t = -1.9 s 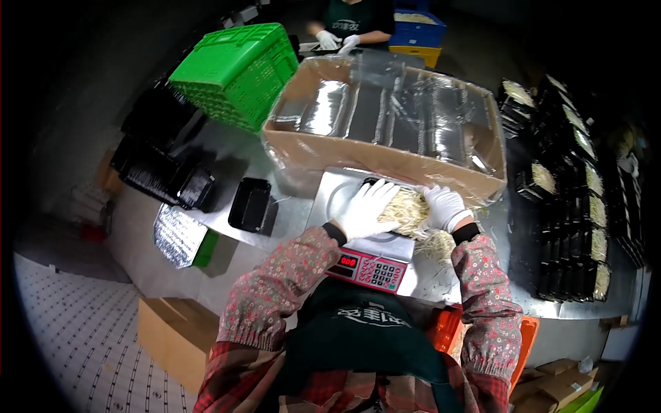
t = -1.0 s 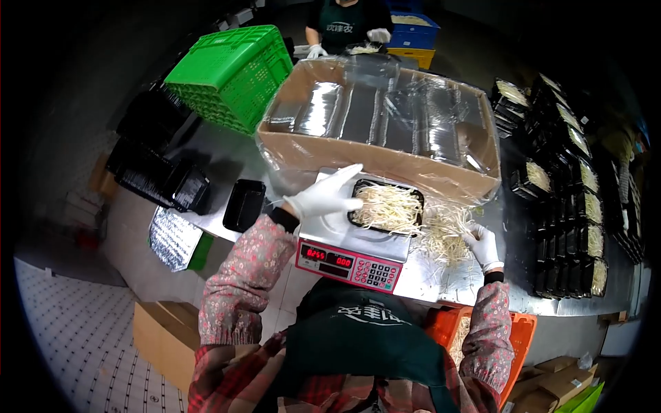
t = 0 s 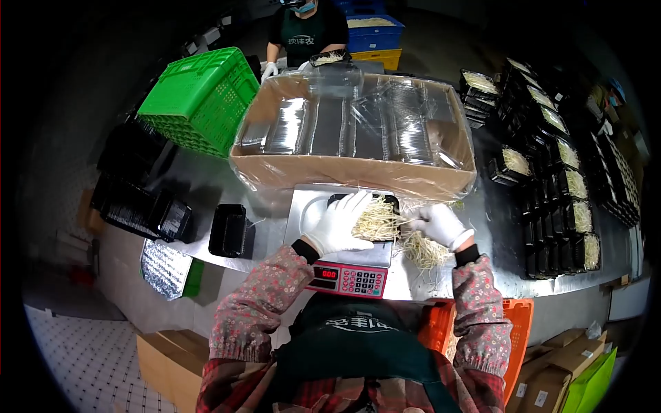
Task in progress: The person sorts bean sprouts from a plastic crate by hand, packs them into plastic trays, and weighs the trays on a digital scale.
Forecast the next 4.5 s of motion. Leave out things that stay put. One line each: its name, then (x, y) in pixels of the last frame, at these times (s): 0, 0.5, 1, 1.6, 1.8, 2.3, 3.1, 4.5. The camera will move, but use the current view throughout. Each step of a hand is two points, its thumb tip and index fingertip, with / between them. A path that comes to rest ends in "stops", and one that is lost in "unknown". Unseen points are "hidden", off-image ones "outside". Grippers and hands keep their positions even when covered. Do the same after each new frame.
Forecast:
clear plastic tray lid: hidden hidden hidden hidden hidden (453, 136) (365, 216) (366, 226)
left hand: (369, 245)/(368, 194) (363, 237)/(362, 200) (342, 243)/(334, 194) (370, 221)/(367, 205) (377, 236)/(369, 205) (302, 182)/(315, 176) (336, 214)/(332, 201) (334, 222)/(338, 213)
right hand: (412, 223)/(419, 224) (386, 237)/(393, 220) (440, 232)/(449, 227) (353, 213)/(378, 189) (376, 197)/(384, 173) (461, 133)/(458, 126) (398, 210)/(400, 195) (388, 198)/(387, 202)

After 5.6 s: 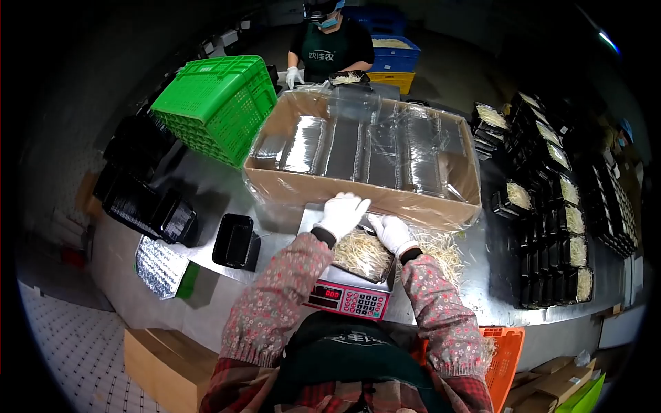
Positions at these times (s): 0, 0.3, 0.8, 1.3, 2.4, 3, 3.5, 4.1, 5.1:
black plastic tray filled with bean sprouts: (362, 254) (360, 254) (360, 256) (361, 253) (365, 246) (422, 261) (532, 206) (524, 189) (524, 189)
clear plastic tray lid: (362, 252) (360, 252) (360, 254) (361, 252) (365, 245) (422, 260) (532, 205) (526, 188) (526, 188)
empty black plastic tray: (233, 242) (233, 242) (233, 242) (233, 242) (233, 242) (233, 242) (233, 242) (233, 242) (258, 209)
left hand: (362, 209)/(359, 203) (356, 211)/(346, 220) (354, 214)/(346, 217) (327, 263)/(327, 266) (338, 264)/(337, 269) (404, 295)/(408, 294) (437, 276)/(442, 256) (310, 252)/(300, 237) (265, 230)/(256, 234)
right hand: (371, 217)/(377, 226) (374, 214)/(383, 225) (370, 215)/(382, 225) (390, 274)/(394, 272) (335, 241)/(343, 217) (431, 281)/(433, 284) (537, 221)/(537, 223) (532, 205)/(529, 203) (423, 313)/(418, 314)

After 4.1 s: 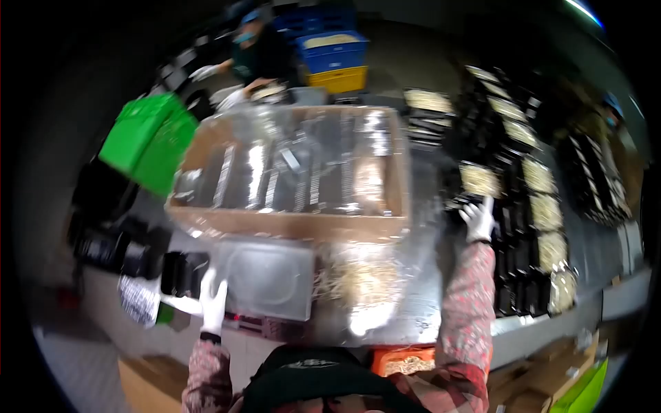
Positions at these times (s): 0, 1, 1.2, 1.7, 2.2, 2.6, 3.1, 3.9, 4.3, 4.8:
empty black plastic tray: (180, 274) (176, 250) (338, 276) (400, 286) stops
orange plastic crate of bean sprouts: (423, 380) (423, 380) (423, 380) outside (416, 403) stops
left hand: (225, 285)/(215, 272) (179, 270)/(175, 274) (308, 311)/(312, 309) (399, 388)/(427, 381) outside outside outside outside (429, 388)/(456, 382) (385, 406)/(403, 401)
right hand: (488, 200)/(486, 196) (347, 341)/(342, 341) (318, 368)/(321, 363) outside outside outside outside outside outside outside/(408, 411)

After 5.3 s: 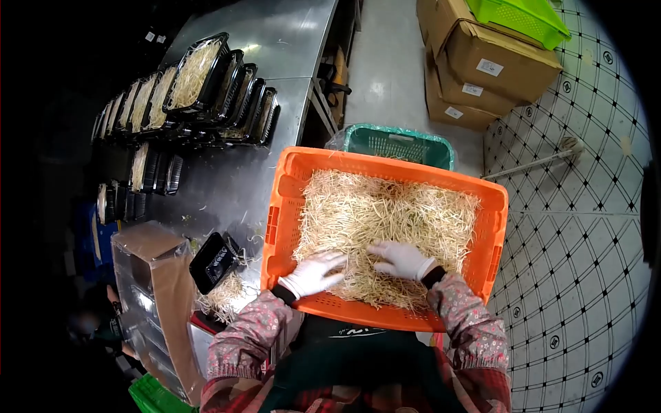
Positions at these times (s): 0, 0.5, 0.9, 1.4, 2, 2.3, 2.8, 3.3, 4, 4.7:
left hand: (343, 278)/(346, 256) (342, 280)/(331, 234) (341, 248)/(336, 222) (338, 291)/(346, 250) (341, 232)/(330, 198) (325, 248)/(324, 229) (338, 243)/(338, 196) (340, 238)/(333, 223) (330, 252)/(345, 229) (327, 248)/(337, 218)
right hand: (376, 267)/(369, 246) (374, 271)/(372, 224) (376, 232)/(364, 203) (357, 240)/(348, 196) (372, 226)/(358, 191) (391, 215)/(387, 196) (368, 240)/(363, 189) (397, 205)/(396, 193) (384, 198)/(389, 178) (372, 216)/(371, 188)

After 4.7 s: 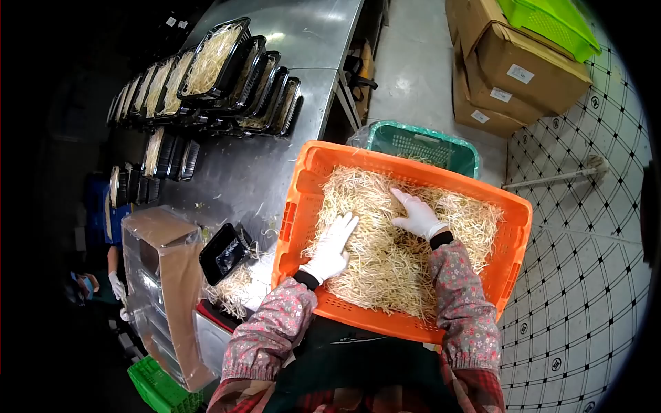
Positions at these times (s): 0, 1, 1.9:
left hand: (343, 250)/(357, 219) (349, 262)/(353, 256) (363, 299)/(362, 273)
right hand: (392, 220)/(393, 190) (383, 234)/(379, 226) (382, 208)/(383, 189)

